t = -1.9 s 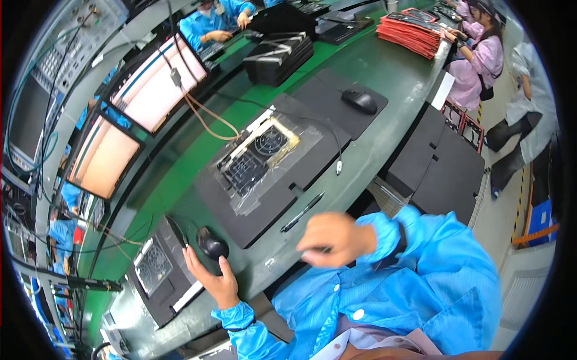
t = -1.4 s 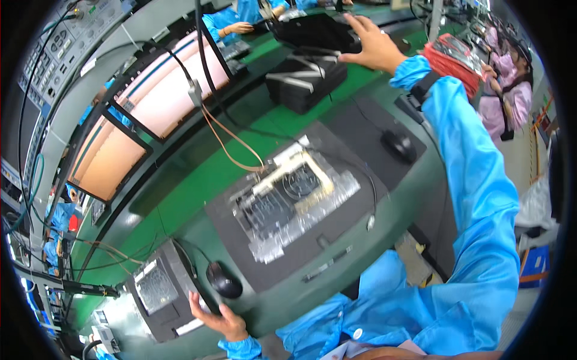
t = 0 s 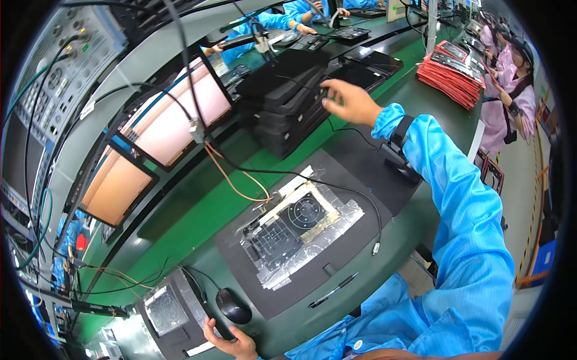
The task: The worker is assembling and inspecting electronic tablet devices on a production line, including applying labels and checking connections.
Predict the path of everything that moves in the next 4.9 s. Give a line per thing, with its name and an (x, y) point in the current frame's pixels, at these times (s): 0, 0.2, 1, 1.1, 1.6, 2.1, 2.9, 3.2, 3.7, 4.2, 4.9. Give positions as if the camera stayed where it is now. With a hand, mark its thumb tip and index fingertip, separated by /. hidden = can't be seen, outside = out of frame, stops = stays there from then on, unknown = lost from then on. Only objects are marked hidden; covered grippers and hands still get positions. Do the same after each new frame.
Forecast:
black tablet with white stickers: (352, 79) (352, 79) (340, 79) (344, 81) (418, 112) (443, 147) (471, 128) (345, 280) outside outside (193, 353)
black tablet with wrinkled film: (376, 61) (376, 61) (373, 62) (375, 65) (393, 87) (405, 106) (414, 113) stops
black foam tray: (362, 74) (362, 74) (355, 76) (356, 78) (422, 130) (425, 131) (446, 159) stops
black cable with black plug: hidden hidden hidden hidden hidden hidden hidden hidden (194, 271) (202, 263) (207, 347)
left hand: (231, 325)/(208, 321) (229, 326)/(208, 322) (226, 327)/(209, 323) (227, 325)/(209, 321) (225, 321)/(210, 315) (220, 318)/(205, 314) (313, 330)/(309, 317) (376, 329)/(351, 301) outside outside outside
right hand: (324, 105)/(323, 87) (363, 72)/(373, 72) (358, 75)/(360, 78) (367, 79)/(366, 80) (450, 96)/(443, 98) (457, 132)/(463, 136) (483, 100)/(486, 97) (424, 235)/(421, 232) (214, 290)/(208, 282) (219, 279)/(212, 274) (213, 351)/(203, 348)

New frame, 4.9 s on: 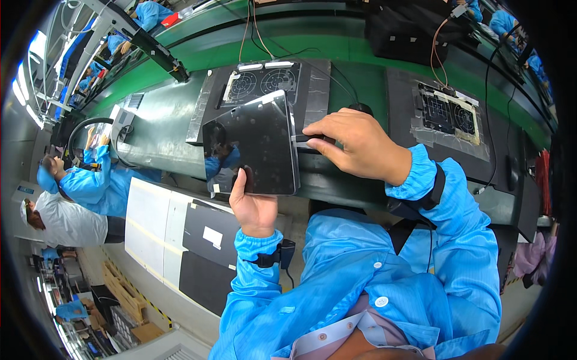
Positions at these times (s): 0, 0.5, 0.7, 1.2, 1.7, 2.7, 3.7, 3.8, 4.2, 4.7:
black tablet with white stickers: (250, 146) (249, 147) (256, 142) (260, 95) (273, 94) stops
stack of black foam trays: (412, 29) (412, 29) (412, 29) (412, 29) (412, 29) (359, 22) (338, 10) stops
black cable with black plug: (305, 138) (305, 142) (315, 139) hidden hidden (323, 96) stops
left hand: (236, 173)/(244, 159) (241, 171)/(248, 156) (248, 160)/(257, 147) (258, 96)/(270, 94) (252, 130)/(225, 98) (287, 149)/(283, 136) (283, 150)/(281, 136) (274, 151)/(272, 137) (262, 142)/(261, 128) (386, 201)/(397, 189)
right hand: (313, 146)/(309, 133) (315, 150)/(310, 138) (323, 149)/(317, 136) (307, 126)/(299, 106) (315, 134)/(306, 115) (398, 23)/(393, 7) (364, 69)/(357, 45) (400, 134)/(393, 111) (522, 166)/(530, 164) (524, 154)/(527, 156)

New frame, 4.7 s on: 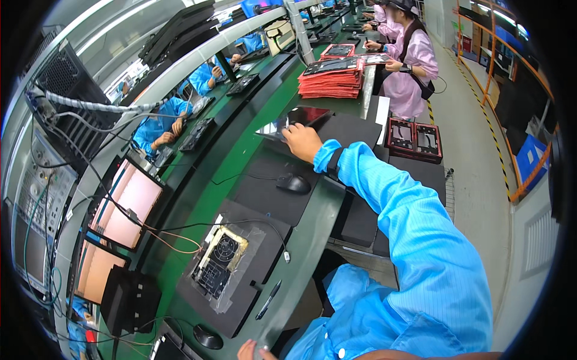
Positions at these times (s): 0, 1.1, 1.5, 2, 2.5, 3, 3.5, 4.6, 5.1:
black tablet with wrinkled film: (294, 124) (195, 353) outside (198, 358) (196, 359) (198, 357) (206, 350) (226, 254) (225, 258)
black cable with white plug: (287, 256) (287, 256) (275, 264) (260, 273) (221, 344) (223, 343) (231, 331) (245, 218) (245, 218)
left hand: (260, 347)/(252, 340) (248, 354)/(222, 349) outside outside outside outside/(198, 359) outside/(211, 353) (248, 298)/(209, 289) (241, 295)/(214, 287)
right hand: (285, 141)/(288, 135) (218, 347)/(204, 330) (261, 274)/(237, 276) (270, 271)/(253, 269) (233, 344)/(223, 339) (235, 342)/(226, 336) (243, 331)/(235, 327) (249, 214)/(246, 218) (268, 240)/(255, 226)

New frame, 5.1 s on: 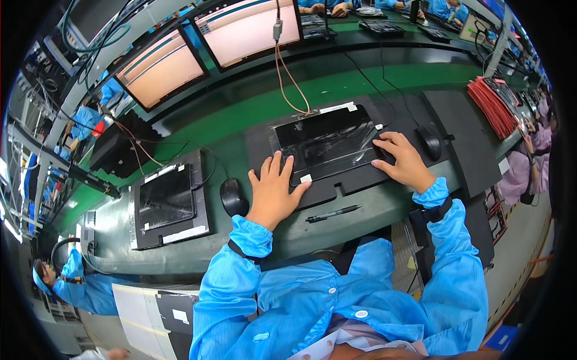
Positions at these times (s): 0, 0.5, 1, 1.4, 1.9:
black foam tray: (463, 138) (463, 138) (463, 140) (494, 217) (463, 248)
left hand: (305, 186)/(287, 157) (292, 187)/(278, 161) (282, 233)/(281, 231) (302, 238)/(301, 231) (309, 240)/(310, 239)
right hand: (376, 164)/(377, 142) (368, 166)/(369, 147) (480, 184)/(476, 188) (475, 256)/(470, 246) (435, 266)/(426, 267)

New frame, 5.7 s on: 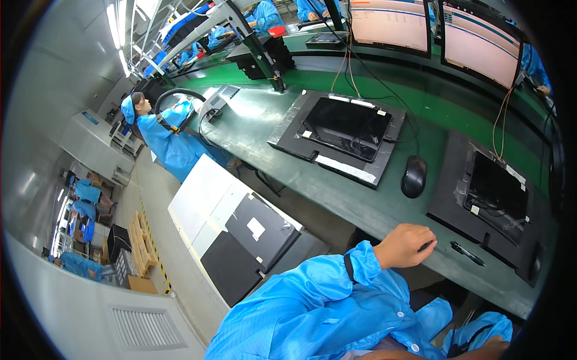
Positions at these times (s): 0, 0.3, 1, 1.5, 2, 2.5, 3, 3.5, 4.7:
left hand: (432, 244)/(430, 242) (432, 241)/(429, 239) (429, 257)/(438, 240) (428, 263)/(426, 251) (428, 261)/(425, 249) (427, 260)/(425, 248) (426, 262)/(423, 250) (426, 260)/(417, 252) (431, 267)/(417, 252)

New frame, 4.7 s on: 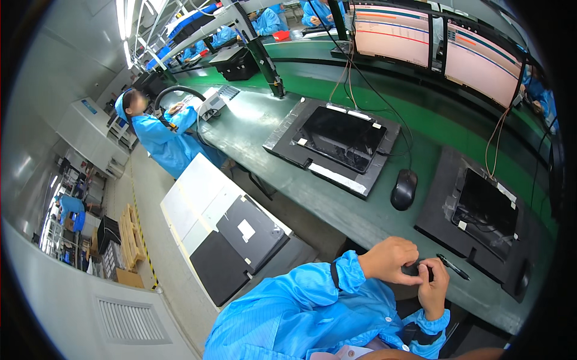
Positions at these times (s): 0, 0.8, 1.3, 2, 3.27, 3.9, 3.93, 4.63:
black tablet with white stickers: (340, 139) (340, 139) (340, 139) (344, 139) (479, 300) (468, 357) (470, 357) hidden
black cable with black plug: (382, 154) (382, 154) (382, 154) (384, 156) (381, 176) stops
left hand: (417, 279)/(403, 263) (410, 286)/(401, 263) (409, 286)/(400, 264) (339, 175)/(330, 146) (423, 283)/(445, 248) (434, 277)/(453, 254) (434, 277)/(453, 254) (433, 291)/(450, 254)
right hand: (421, 267)/(422, 266) (415, 267)/(418, 265) (414, 267)/(417, 265) (381, 168)/(384, 162) (482, 330)/(487, 323) unknown

